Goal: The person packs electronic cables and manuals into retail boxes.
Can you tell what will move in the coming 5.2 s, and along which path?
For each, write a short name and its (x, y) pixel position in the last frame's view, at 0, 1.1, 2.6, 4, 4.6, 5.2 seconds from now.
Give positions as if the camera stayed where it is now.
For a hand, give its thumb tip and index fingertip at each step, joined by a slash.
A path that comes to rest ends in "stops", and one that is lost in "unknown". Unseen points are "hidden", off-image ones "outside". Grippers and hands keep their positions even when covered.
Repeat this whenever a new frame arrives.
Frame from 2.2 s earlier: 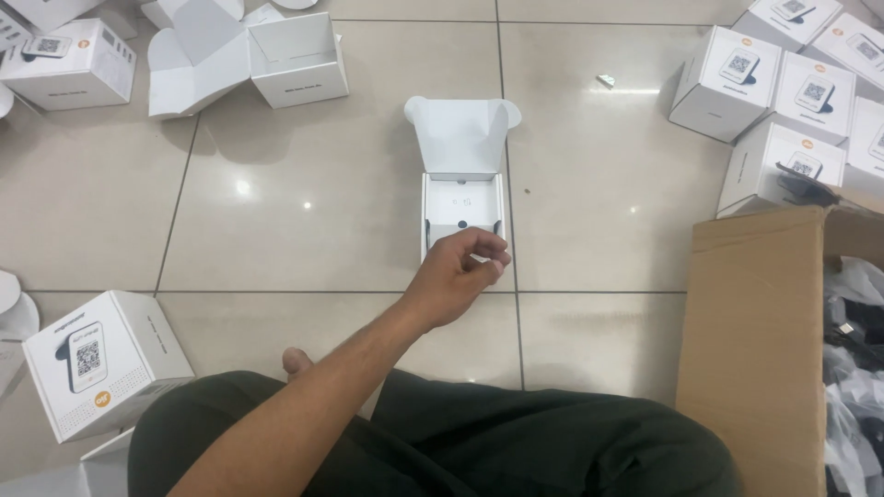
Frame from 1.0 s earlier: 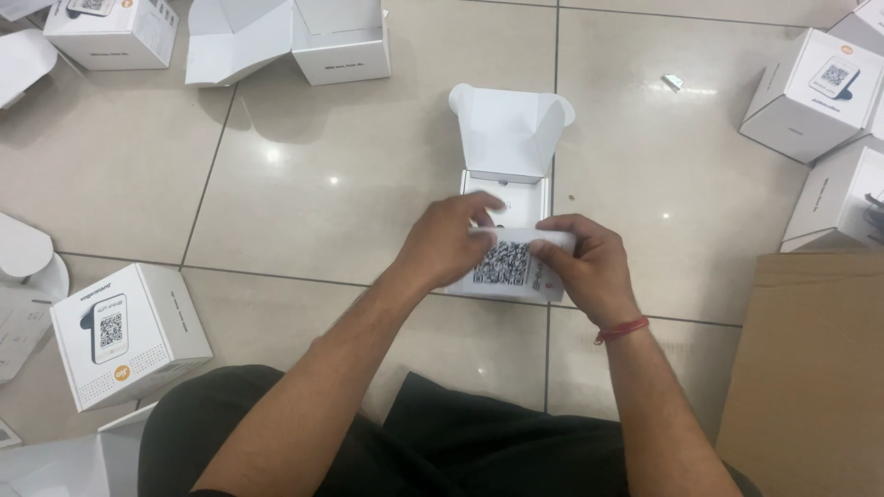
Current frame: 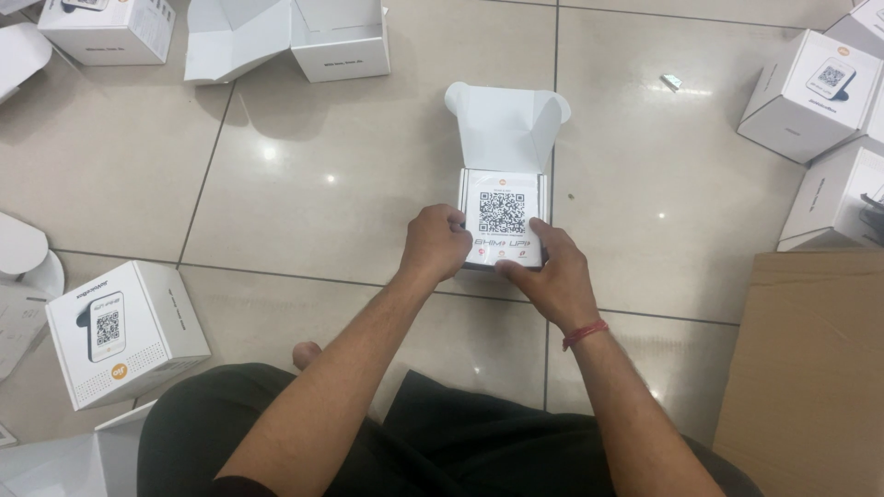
white retail box: (503, 217) (499, 213) (488, 260) (494, 262) (503, 255) (518, 247)
QR code card: (501, 218) (497, 219) (506, 277) stops
left hand: (461, 232)/(460, 221) (468, 251)/(469, 216) (449, 209)/(441, 184) (463, 236)/(471, 200) (484, 248)/(485, 189) (498, 245)/(493, 178)
right hand: (506, 260)/(538, 225) (517, 264)/(530, 242) (523, 270)/(546, 213) (545, 239)/(540, 237) (533, 247)/(546, 212) (552, 239)/(566, 198)

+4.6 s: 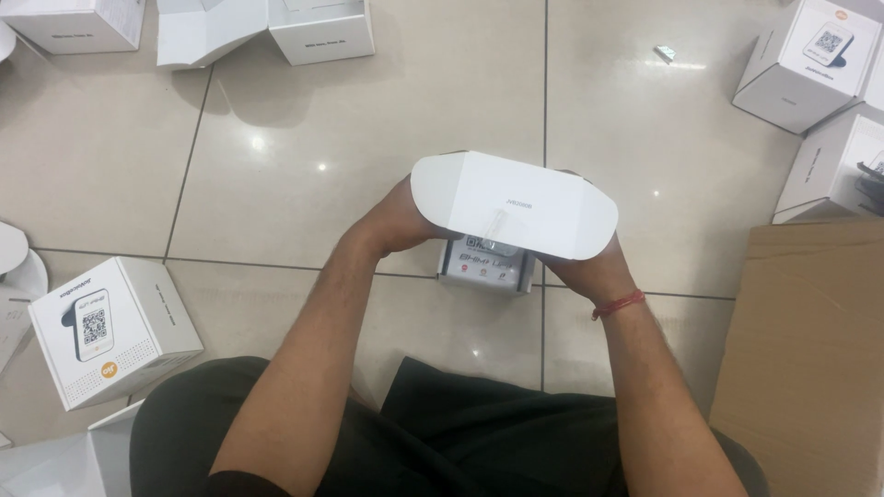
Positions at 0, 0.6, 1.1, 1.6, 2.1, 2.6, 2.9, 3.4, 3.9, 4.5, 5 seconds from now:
white retail box: (495, 237) (509, 229) (507, 228) (507, 228) (510, 221) (508, 216) (506, 217) (503, 219) stops
left hand: (474, 231)/(473, 170) (488, 228)/(481, 159) (485, 231)/(480, 161) (491, 227)/(478, 162) (488, 269)/(477, 167) (476, 239)/(477, 185) (470, 227)/(476, 194) (455, 233)/(460, 187) (447, 225)/(431, 195) (451, 239)/(458, 204) (454, 239)/(457, 217)
right hand: (524, 228)/(537, 192) (543, 220)/(557, 176) (534, 220)/(550, 177) (541, 218)/(549, 177) (538, 218)/(544, 179) (544, 222)/(542, 187) (537, 238)/(545, 187) (543, 239)/(552, 188) (525, 265)/(547, 242) (500, 281)/(522, 244) (506, 271)/(541, 263)

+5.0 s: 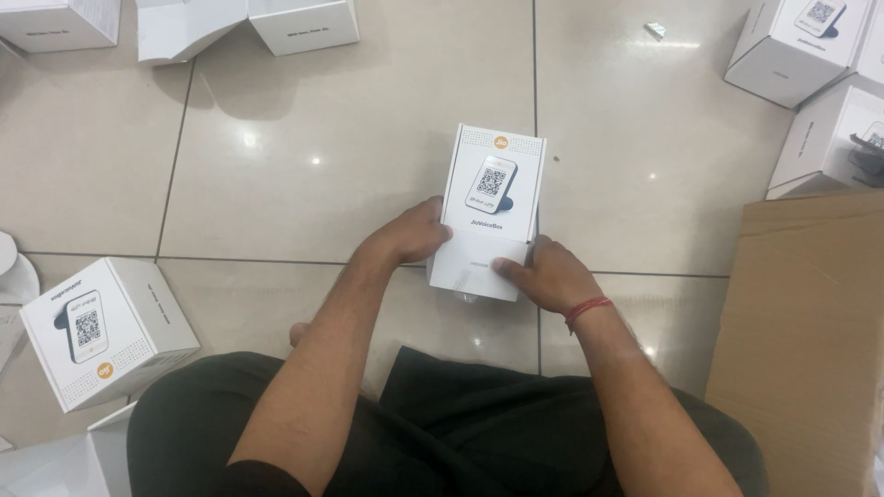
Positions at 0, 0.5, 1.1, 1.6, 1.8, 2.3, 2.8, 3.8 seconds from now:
white retail box: (489, 210) (491, 210) (498, 215) (503, 202) (504, 199) (496, 202) (495, 196) (543, 184)
left hand: (445, 233)/(447, 210) (445, 233)/(451, 217) (449, 227)/(446, 218) (434, 239)/(443, 224) (446, 243)/(445, 188) (470, 208)/(441, 200) (472, 216)/(442, 205) (479, 223)/(494, 192)
right hand: (497, 264)/(533, 254) (496, 264)/(511, 250) (495, 271)/(509, 262) (505, 268)/(520, 251) (508, 268)/(531, 237) (502, 263)/(528, 237) (504, 254)/(529, 233) (503, 236)/(509, 192)

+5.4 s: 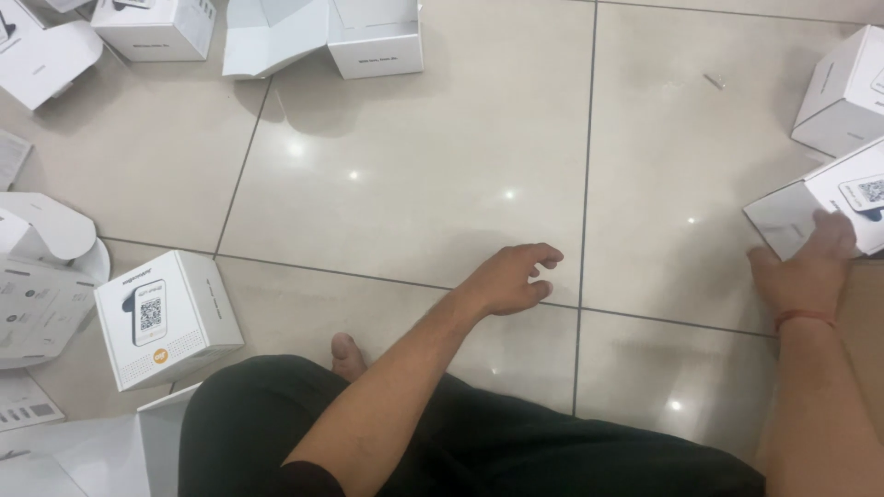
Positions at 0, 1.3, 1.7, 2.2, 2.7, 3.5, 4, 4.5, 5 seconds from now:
white retail box: (826, 204) (866, 220) stops
white retail box with inner flap: (41, 304) hidden (343, 223) (582, 286) (564, 252) (669, 320) (657, 310) (629, 304) (611, 277)
right hand: (758, 251)/(828, 214) (617, 313)/(630, 287) (614, 314)/(627, 286) (595, 311)/(608, 277) (581, 296)/(576, 286) (632, 288)/(639, 277) (623, 284)/(636, 272) (676, 243)/(723, 229) (657, 244)/(686, 233)

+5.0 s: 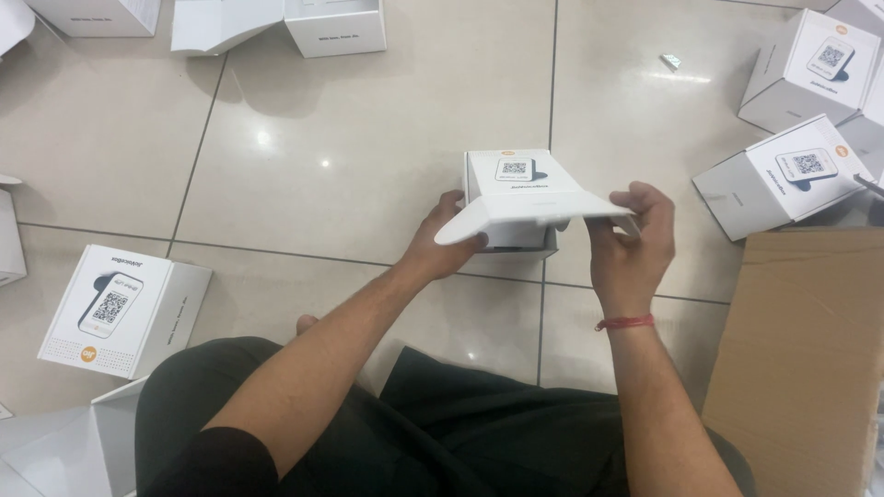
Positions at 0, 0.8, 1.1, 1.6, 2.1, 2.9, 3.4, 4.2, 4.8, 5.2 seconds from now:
white retail box with inner flap: (514, 204) (493, 226) (491, 224) (499, 228) (503, 227) (518, 232) (513, 232) (494, 221) stops
left hand: (483, 237)/(457, 192) (406, 191)/(402, 182) (479, 297)/(478, 278) (449, 196)/(455, 179) (431, 249)/(445, 205) (462, 254)/(454, 162) (465, 273)/(463, 171) (482, 183)/(453, 163) (467, 203)/(440, 158) (447, 237)/(472, 182)
right hand: (595, 204)/(622, 193) (529, 264)/(552, 217) (536, 279)/(550, 235) (537, 277)/(559, 234) (512, 273)/(537, 214) (550, 259)/(554, 248) (534, 261)/(537, 248) (518, 266)/(528, 227) (515, 266)/(525, 225) (516, 265)/(543, 203)

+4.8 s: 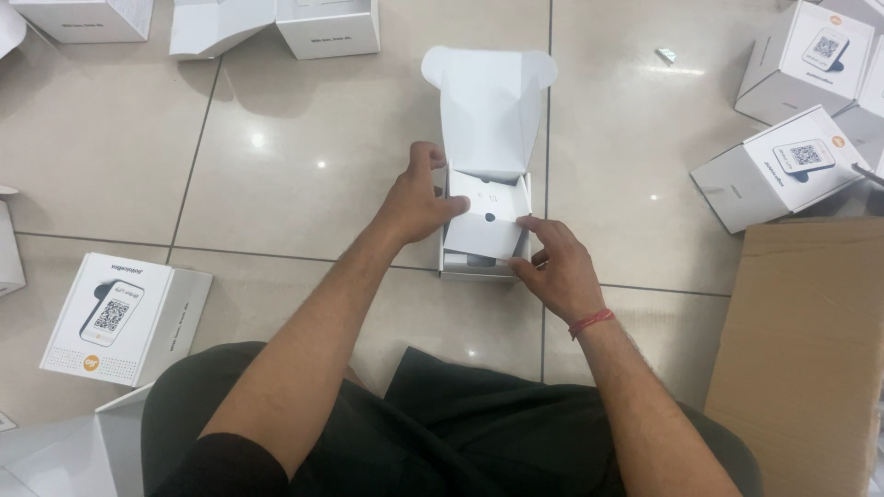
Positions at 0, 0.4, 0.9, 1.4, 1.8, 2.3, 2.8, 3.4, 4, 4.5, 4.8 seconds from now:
left hand: (463, 200)/(435, 155) (443, 234)/(468, 179) (459, 241)/(474, 242) (456, 266)/(474, 233) (459, 262)/(479, 226) (465, 243)/(478, 218) (457, 265)/(480, 230) (460, 254)/(481, 225) (467, 168)/(471, 161) (448, 166)/(439, 166) (457, 170)/(441, 152)
right hand: (511, 263)/(521, 221) (513, 262)/(539, 200) (511, 263)/(543, 203) (511, 265)/(540, 212) (512, 259)/(541, 211) (510, 255)/(541, 214) (509, 263)/(540, 213) (501, 285)/(534, 223) (511, 256)/(532, 235) (507, 257)/(524, 248) (507, 257)/(524, 245)

